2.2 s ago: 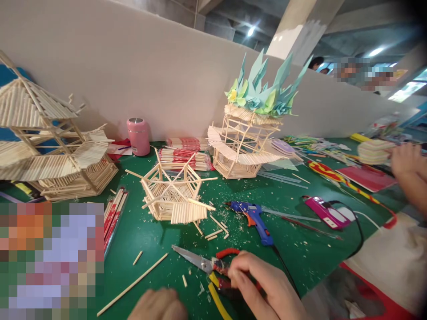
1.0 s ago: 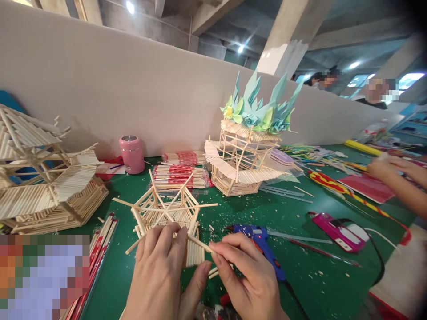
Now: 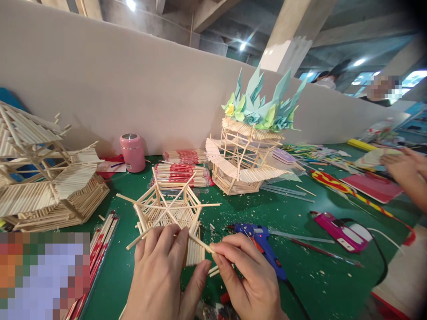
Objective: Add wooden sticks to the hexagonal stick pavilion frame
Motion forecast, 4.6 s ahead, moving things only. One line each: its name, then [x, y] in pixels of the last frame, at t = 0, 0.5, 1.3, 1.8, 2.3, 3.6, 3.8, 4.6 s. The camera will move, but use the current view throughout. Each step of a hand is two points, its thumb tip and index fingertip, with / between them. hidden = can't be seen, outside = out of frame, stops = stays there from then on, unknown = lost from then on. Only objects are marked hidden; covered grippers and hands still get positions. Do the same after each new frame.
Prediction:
left hand: [199, 259]/[192, 232] [200, 256]/[201, 233] [201, 250]/[204, 239] [201, 250]/[203, 240] [200, 250]/[201, 235] [200, 250]/[200, 238] [205, 254]/[199, 230] outside
right hand: [221, 253]/[210, 250] [220, 253]/[209, 246] [221, 251]/[209, 248] [220, 251]/[210, 250] [219, 251]/[207, 246] [218, 253]/[207, 247] [225, 254]/[212, 240] [244, 285]/[238, 278]

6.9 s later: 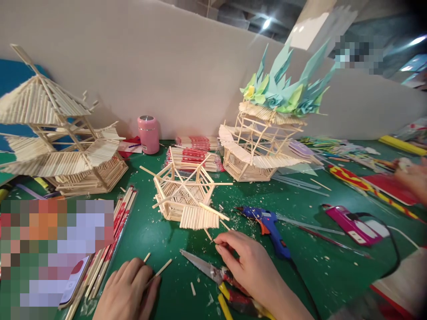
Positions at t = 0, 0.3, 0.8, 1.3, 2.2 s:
short wooden stick: [146, 259] [160, 261] [200, 267] [229, 241] [222, 221]
left hand: [154, 276]/[152, 281] [145, 252]/[145, 264] [200, 249]/[197, 267] [216, 237]/[221, 247] [215, 221]/[222, 233]
right hand: [221, 245]/[216, 248] [226, 248]/[220, 252] [210, 275]/[210, 280] [226, 242]/[234, 268] [220, 225]/[223, 246]

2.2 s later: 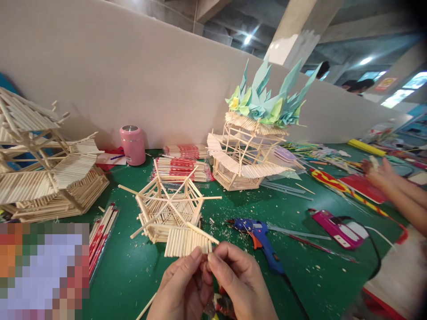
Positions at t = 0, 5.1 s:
right hand: [208, 255]/[212, 279] [209, 243]/[209, 255]

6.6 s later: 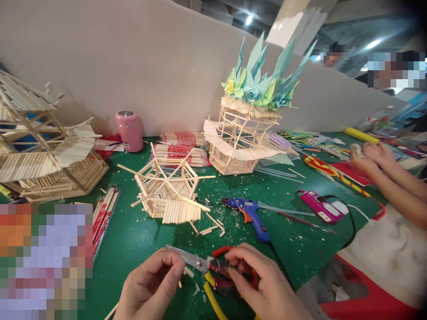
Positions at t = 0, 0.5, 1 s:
red and yellow handled scissors: [210, 268] [218, 274] [213, 256]
right hand: [232, 270]/[222, 265] [236, 300]/[220, 266] [184, 269]/[191, 250]

